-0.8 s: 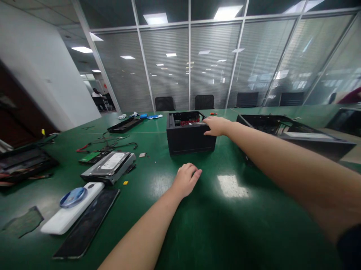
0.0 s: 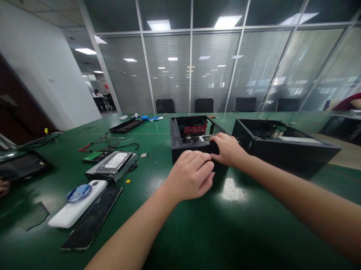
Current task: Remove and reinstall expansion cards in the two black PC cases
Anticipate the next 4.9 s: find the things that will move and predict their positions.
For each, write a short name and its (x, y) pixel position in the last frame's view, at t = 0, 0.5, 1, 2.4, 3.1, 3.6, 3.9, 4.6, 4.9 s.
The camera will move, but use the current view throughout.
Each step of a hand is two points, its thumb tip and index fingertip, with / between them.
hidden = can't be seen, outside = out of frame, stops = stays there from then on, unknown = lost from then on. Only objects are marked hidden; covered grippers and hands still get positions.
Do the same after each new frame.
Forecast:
black PC case with dark fan: (199, 146) (236, 193) (257, 226) (259, 209) (259, 210) (257, 210) (257, 209) (259, 208) (259, 207)
red expansion card: (195, 129) (195, 129) (195, 129) (212, 160) (214, 162) (214, 164) (214, 164) (213, 159) (213, 159)
left hand: (210, 175)/(212, 169) (191, 154)/(191, 152) (214, 176)/(199, 183) (212, 172)/(199, 181) stops
right hand: (208, 154)/(210, 141) (268, 216)/(263, 194) (277, 171)/(266, 165) (221, 160)/(215, 156) (213, 158)/(205, 155) (221, 161)/(211, 158) (220, 161)/(210, 156) (217, 155)/(209, 154) (216, 155)/(208, 155)

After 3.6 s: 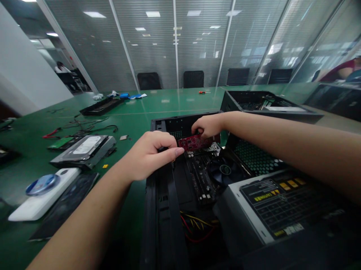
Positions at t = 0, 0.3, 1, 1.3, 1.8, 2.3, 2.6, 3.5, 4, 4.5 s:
black PC case with dark fan: (228, 187) (228, 187) (229, 186) (229, 185) (229, 187) (229, 185) (228, 186) (228, 186) (230, 182) (223, 179)
left hand: (184, 150)/(174, 163) (184, 150)/(173, 163) (182, 150)/(172, 162) (182, 150)/(172, 163) (182, 150)/(173, 162) (183, 151)/(172, 163) (183, 151)/(171, 163) (183, 150)/(170, 163) (181, 149)/(169, 163) (175, 144)/(173, 159)
right hand: (204, 138)/(194, 136) (203, 138)/(193, 133) (200, 132)/(192, 132) (199, 132)/(191, 132) (200, 131)/(193, 133) (204, 133)/(192, 131) (207, 133)/(193, 132) (207, 132)/(198, 132) (206, 134)/(199, 132) (201, 133)/(194, 129)

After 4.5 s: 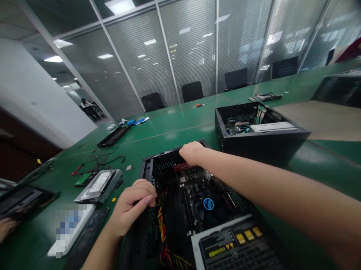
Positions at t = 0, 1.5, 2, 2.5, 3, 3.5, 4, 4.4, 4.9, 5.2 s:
black PC case with teal fan: (257, 135) (257, 135) (257, 135) (257, 135) (251, 133) (253, 135) (247, 140) (245, 177) (235, 244) (239, 235)
black PC case with dark fan: (206, 218) (186, 207) (164, 147) (159, 138) stops
red expansion card: (186, 166) (169, 127) stops
left hand: (152, 199)/(153, 211) (127, 181)/(133, 191) (97, 180)/(103, 189) (81, 183)/(78, 178) (155, 178)/(153, 174) (158, 181)/(159, 179) (159, 181)/(160, 180) (161, 178)/(160, 177) stops
right hand: (190, 163)/(185, 158) (210, 255)/(181, 213) (165, 160)/(164, 140) (163, 141)/(169, 127) (222, 136)/(231, 137) (221, 138)/(232, 139) (222, 151)/(230, 148) (206, 209)/(216, 207) outside outside

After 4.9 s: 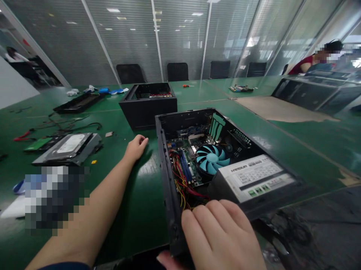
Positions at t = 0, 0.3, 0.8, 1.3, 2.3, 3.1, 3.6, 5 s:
dark blue expansion card: (192, 130) (192, 130) (188, 131) (188, 132) (187, 132) (182, 131) (181, 135) (187, 140)
left hand: (147, 139)/(146, 141) (147, 140)/(146, 141) (145, 138)/(145, 135) (154, 142)/(154, 133) (156, 157)/(163, 137) (158, 156)/(162, 137) (158, 157)/(161, 137) (160, 153)/(160, 137)
right hand: (166, 245)/(185, 220) (193, 233)/(198, 205) (198, 131)/(198, 127) (195, 128)/(196, 127) (194, 128)/(194, 128) (189, 125)/(190, 127) (181, 130)/(180, 132) (193, 135)/(186, 138)

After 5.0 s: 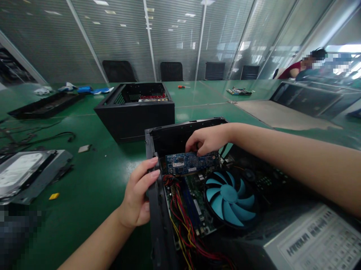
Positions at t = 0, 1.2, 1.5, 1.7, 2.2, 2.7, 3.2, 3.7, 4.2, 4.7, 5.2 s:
black PC case with teal fan: (240, 206) (239, 208) (239, 208) (239, 208) (239, 209) (239, 210) (239, 209) (239, 211) (239, 211) (238, 211) (241, 214)
dark blue expansion card: (192, 162) (190, 146) stops
right hand: (199, 156)/(190, 159) (201, 141)/(193, 142) (195, 140)/(194, 143) (196, 140)/(195, 143) (196, 140)/(196, 143) (198, 140)/(196, 140) (197, 139)/(195, 142) (199, 138)/(197, 140) (200, 137)/(198, 138) (201, 137)/(200, 137) (199, 140)/(199, 137)

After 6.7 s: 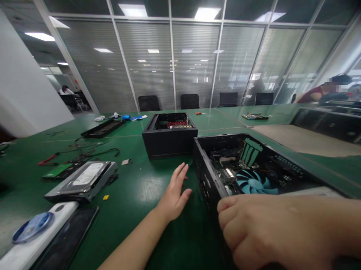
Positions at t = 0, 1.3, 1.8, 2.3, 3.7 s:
black PC case with dark fan: (170, 135) (170, 135) (170, 138) (181, 158) (233, 211)
left hand: (190, 190)/(187, 168) (197, 189)/(194, 190) (206, 194)/(206, 195) (152, 164)/(154, 165) (180, 192)/(186, 199)

